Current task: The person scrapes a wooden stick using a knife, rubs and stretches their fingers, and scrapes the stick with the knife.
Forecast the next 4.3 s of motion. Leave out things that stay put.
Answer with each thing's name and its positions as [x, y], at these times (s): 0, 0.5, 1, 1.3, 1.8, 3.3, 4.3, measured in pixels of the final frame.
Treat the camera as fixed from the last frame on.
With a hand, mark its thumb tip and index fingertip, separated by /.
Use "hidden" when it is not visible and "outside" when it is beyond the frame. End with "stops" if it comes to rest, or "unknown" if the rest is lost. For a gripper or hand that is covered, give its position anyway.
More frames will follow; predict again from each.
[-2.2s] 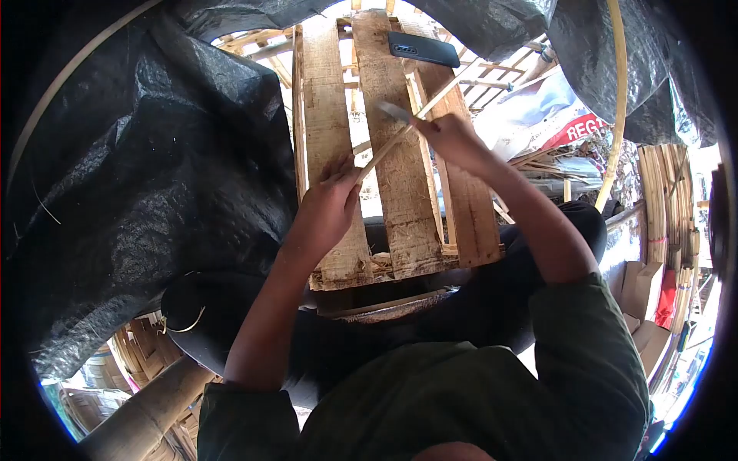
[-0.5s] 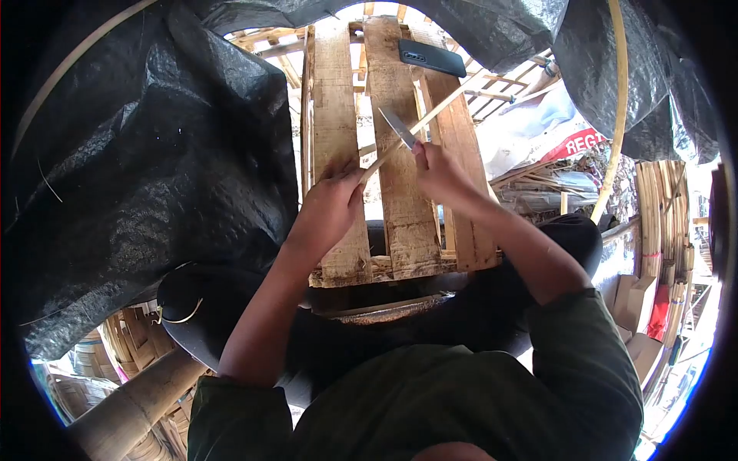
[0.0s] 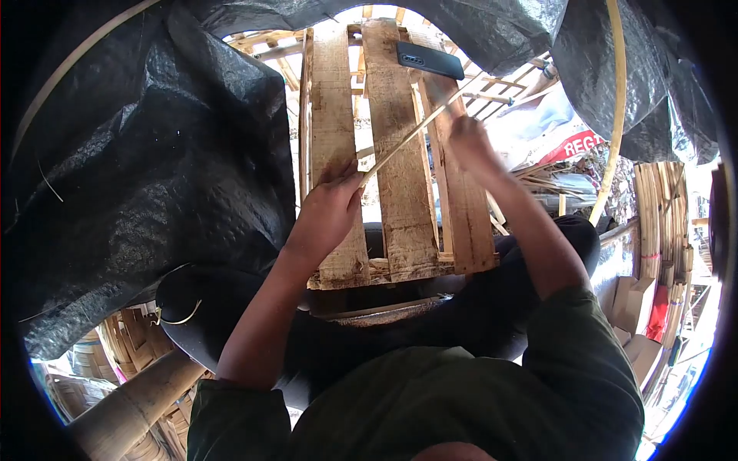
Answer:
thin wooden stick: [416, 129] [415, 130] [417, 128] [416, 129] [416, 129] [397, 146] [402, 138]
knife with pink handle: [454, 113] [421, 135] [404, 152] [405, 153] [443, 115] [397, 160] [473, 84]
left hand: [360, 190]/[362, 172] [360, 189]/[362, 171] [359, 190]/[362, 174] [360, 187]/[361, 173] [357, 190]/[362, 174] [328, 228]/[326, 200] [350, 193]/[349, 184]
right hand: [428, 138]/[433, 153] [428, 133]/[434, 155] [420, 154]/[427, 158] [413, 147]/[420, 165] [424, 138]/[426, 162] [400, 159]/[413, 179] [475, 86]/[478, 94]

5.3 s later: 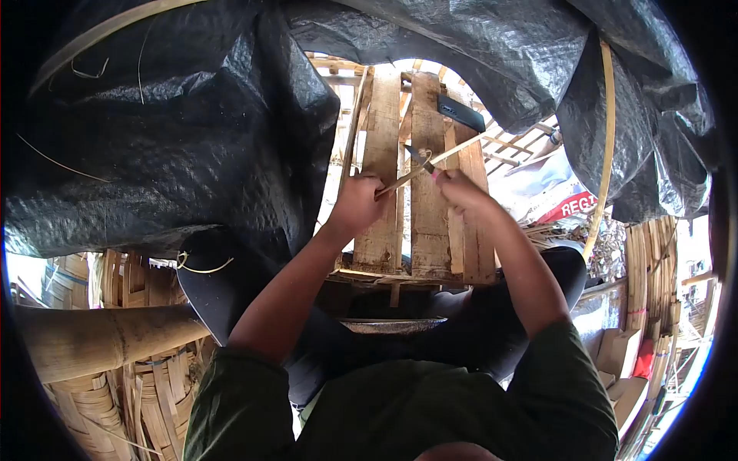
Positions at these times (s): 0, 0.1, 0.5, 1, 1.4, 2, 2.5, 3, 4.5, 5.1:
knife with pink handle: [432, 169] [459, 152] [466, 146] [480, 147] [426, 182] [429, 176] [431, 154] [414, 163] [475, 164] [434, 220]
left hand: [385, 193]/[381, 194] [386, 193]/[381, 193] [385, 196]/[385, 193] [387, 197]/[389, 191] [391, 195]/[394, 191] [392, 198]/[391, 194] [389, 196]/[389, 191] [389, 198]/[388, 195] [393, 193]/[389, 190] [394, 193]/[394, 186]
right hand: [437, 168]/[445, 185] [458, 152]/[459, 168] [447, 161]/[450, 173] [462, 153]/[459, 166] [447, 170]/[444, 185] [433, 171]/[438, 190] [418, 174]/[426, 165] [412, 179]/[421, 171] [473, 167]/[478, 181] [440, 222]/[446, 227]

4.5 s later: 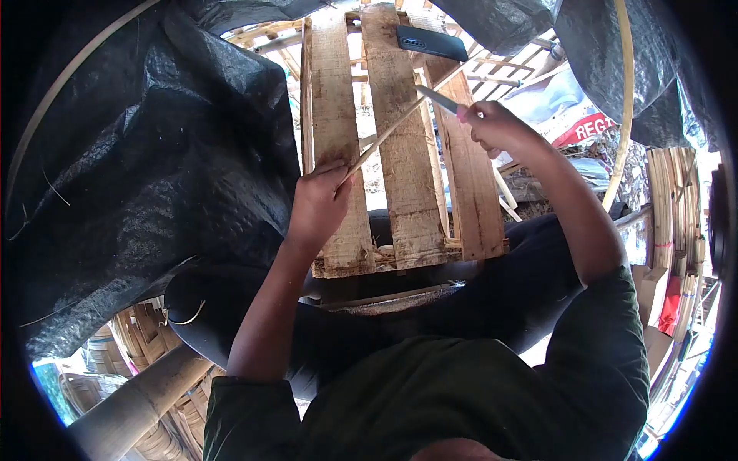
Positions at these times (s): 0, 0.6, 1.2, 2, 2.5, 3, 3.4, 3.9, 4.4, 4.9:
thin wooden stick: [402, 118] [407, 115] [410, 111] [413, 111] [411, 114] [390, 133] [396, 129] [416, 110] stops
knife with pink handle: [457, 109] [412, 198] [445, 212] [410, 153] [448, 148] [386, 131] [392, 132] [395, 130] [432, 56] [431, 31]
left hand: [352, 177]/[345, 176] [353, 176]/[351, 167] [352, 173]/[349, 166] [355, 171]/[348, 166] [353, 176]/[348, 174] [315, 304]/[319, 256] [147, 142]/[122, 121] [366, 189]/[354, 145] [358, 179]/[359, 160] [357, 182]/[362, 161]
right hand: [454, 115]/[465, 130] [420, 201]/[429, 204] [455, 210]/[463, 207] [418, 161]/[424, 156] [463, 157]/[464, 147] [415, 152]/[402, 119] [421, 155]/[404, 116] [422, 153]/[406, 112] [439, 64]/[438, 55] [430, 55]/[431, 31]

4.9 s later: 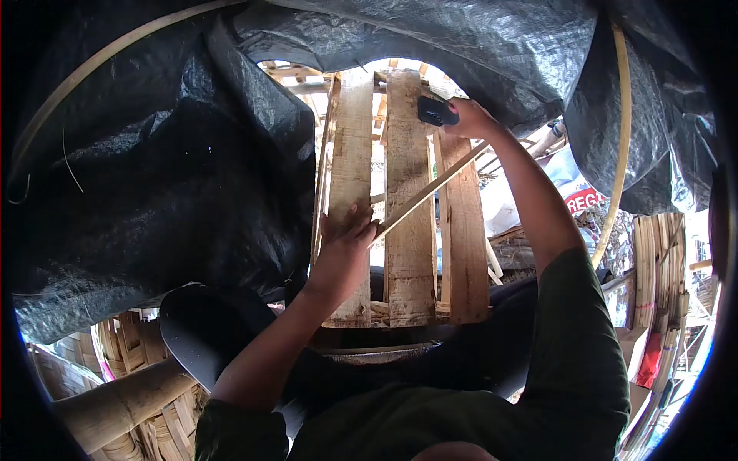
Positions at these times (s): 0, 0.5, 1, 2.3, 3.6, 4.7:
thin wooden stick: [434, 187] [434, 186] [434, 184] [424, 194] [424, 193] [451, 221]
knife with pink handle: [451, 106] [446, 105] [448, 103] [419, 100] [425, 111] [493, 188]
dark blue smartphone: [445, 114] [444, 115] [446, 118] [410, 132] [426, 132] [435, 138]
left hand: [366, 245]/[374, 226] [367, 245]/[375, 223] [367, 245]/[375, 224] [367, 244]/[375, 225] [363, 246]/[375, 228] [397, 278]/[401, 256]
right hand: [446, 130]/[451, 106] [442, 129]/[443, 105] [447, 130]/[450, 107] [413, 120]/[403, 113] [422, 146]/[426, 116] [492, 192]/[498, 189]

